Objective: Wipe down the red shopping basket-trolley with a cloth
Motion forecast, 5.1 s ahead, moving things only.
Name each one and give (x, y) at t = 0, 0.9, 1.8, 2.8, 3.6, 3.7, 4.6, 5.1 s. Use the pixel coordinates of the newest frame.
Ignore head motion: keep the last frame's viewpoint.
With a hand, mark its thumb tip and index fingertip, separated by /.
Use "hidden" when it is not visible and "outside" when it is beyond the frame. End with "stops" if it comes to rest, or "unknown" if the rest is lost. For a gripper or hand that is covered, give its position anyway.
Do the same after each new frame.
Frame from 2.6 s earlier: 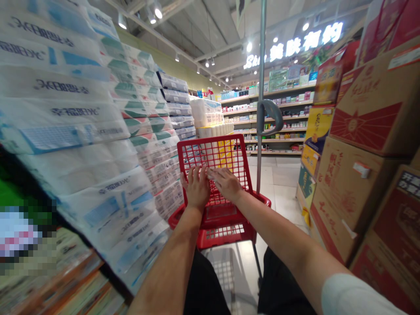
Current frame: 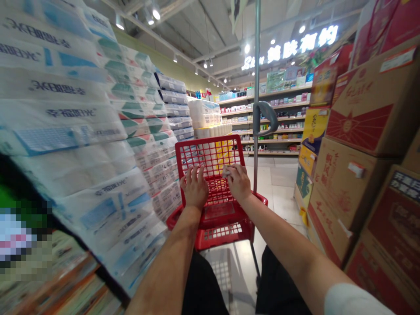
small grey-white cloth: (226, 171) (227, 180) (221, 181) (218, 176) (212, 184) (214, 178) (215, 185) (216, 186)
right hand: (228, 176)/(223, 171) (226, 180)/(225, 178) (223, 181)/(217, 180) (224, 182)/(212, 174) (220, 185)/(208, 180) (221, 184)/(211, 178) (221, 186)/(214, 186) (222, 188)/(215, 188)

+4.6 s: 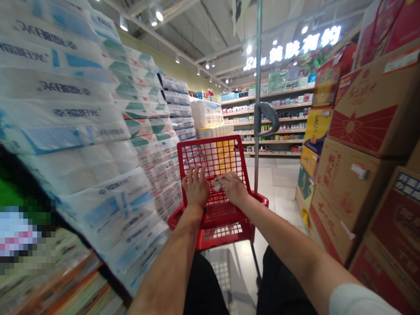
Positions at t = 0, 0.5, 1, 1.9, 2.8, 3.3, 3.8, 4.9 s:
small grey-white cloth: (217, 185) (218, 186) (218, 187) (231, 172) (214, 176) (209, 158) (211, 163) (208, 170)
right hand: (223, 186)/(216, 186) (224, 188)/(217, 188) (223, 188)/(216, 186) (237, 174)/(231, 167) (219, 176)/(211, 172) (213, 159)/(206, 153) (218, 169)/(209, 160) (216, 173)/(208, 166)

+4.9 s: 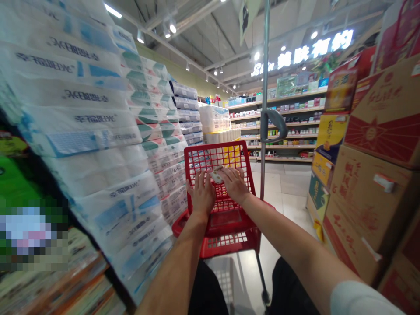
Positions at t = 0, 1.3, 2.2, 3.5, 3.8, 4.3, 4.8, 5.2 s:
small grey-white cloth: (217, 176) (211, 180) (213, 179) (217, 179) (217, 183) (218, 182) (219, 187) (221, 181)
left hand: (210, 185)/(210, 172) (203, 187)/(193, 172) (203, 186)/(195, 171) stops
right hand: (224, 179)/(217, 172) (218, 184)/(209, 178) (217, 189)/(207, 182) (222, 185)/(214, 181) (223, 186)/(215, 183) (226, 183)/(218, 175) (226, 184)/(217, 180) (230, 182)/(223, 177)

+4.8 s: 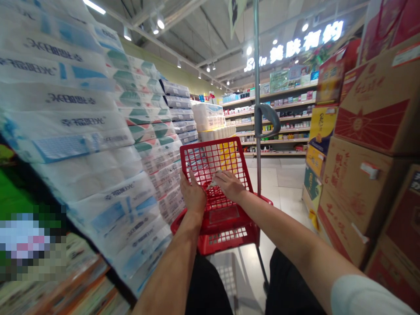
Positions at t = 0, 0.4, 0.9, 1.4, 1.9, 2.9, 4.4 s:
small grey-white cloth: (213, 184) (216, 178) (221, 177) (214, 179) (214, 181) (225, 171) (220, 173)
left hand: (199, 184)/(191, 170) (199, 185)/(192, 170) (199, 185)/(192, 170) (199, 184)/(192, 169) (201, 183)/(194, 169) (203, 183)/(196, 169) (205, 183)/(200, 169)
right hand: (220, 181)/(212, 177) (224, 178)/(217, 174) (224, 177)/(223, 175) (221, 187)/(213, 171) (222, 183)/(215, 177) (229, 176)/(222, 170) (226, 186)/(215, 174)

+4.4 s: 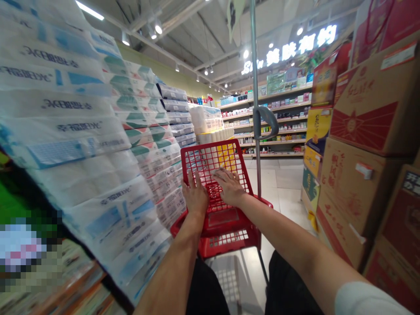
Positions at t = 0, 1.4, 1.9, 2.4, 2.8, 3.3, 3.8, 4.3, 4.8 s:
small grey-white cloth: (217, 176) (222, 173) (223, 171) (216, 171) (208, 169) (224, 170) (220, 169) (210, 167) (220, 173)
left hand: (203, 186)/(197, 172) (222, 188)/(226, 174) (223, 183)/(226, 177) (216, 182)/(219, 172) (213, 181)/(215, 168) (219, 185)/(225, 173) (217, 186)/(225, 173) (214, 184)/(219, 173) (216, 183)/(222, 175)
right hand: (223, 188)/(212, 176) (227, 175)/(235, 160) (230, 178)/(227, 163) (232, 178)/(232, 162) (233, 177)/(232, 163) (233, 177)/(232, 163) (232, 178)/(232, 163) (232, 179)/(232, 164) (230, 180)/(229, 167)

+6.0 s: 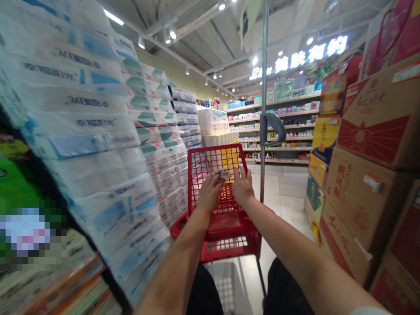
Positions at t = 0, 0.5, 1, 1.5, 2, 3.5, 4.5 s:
small grey-white cloth: (222, 174) (216, 176) (215, 175) (220, 178) (213, 178) (216, 172) (217, 172)

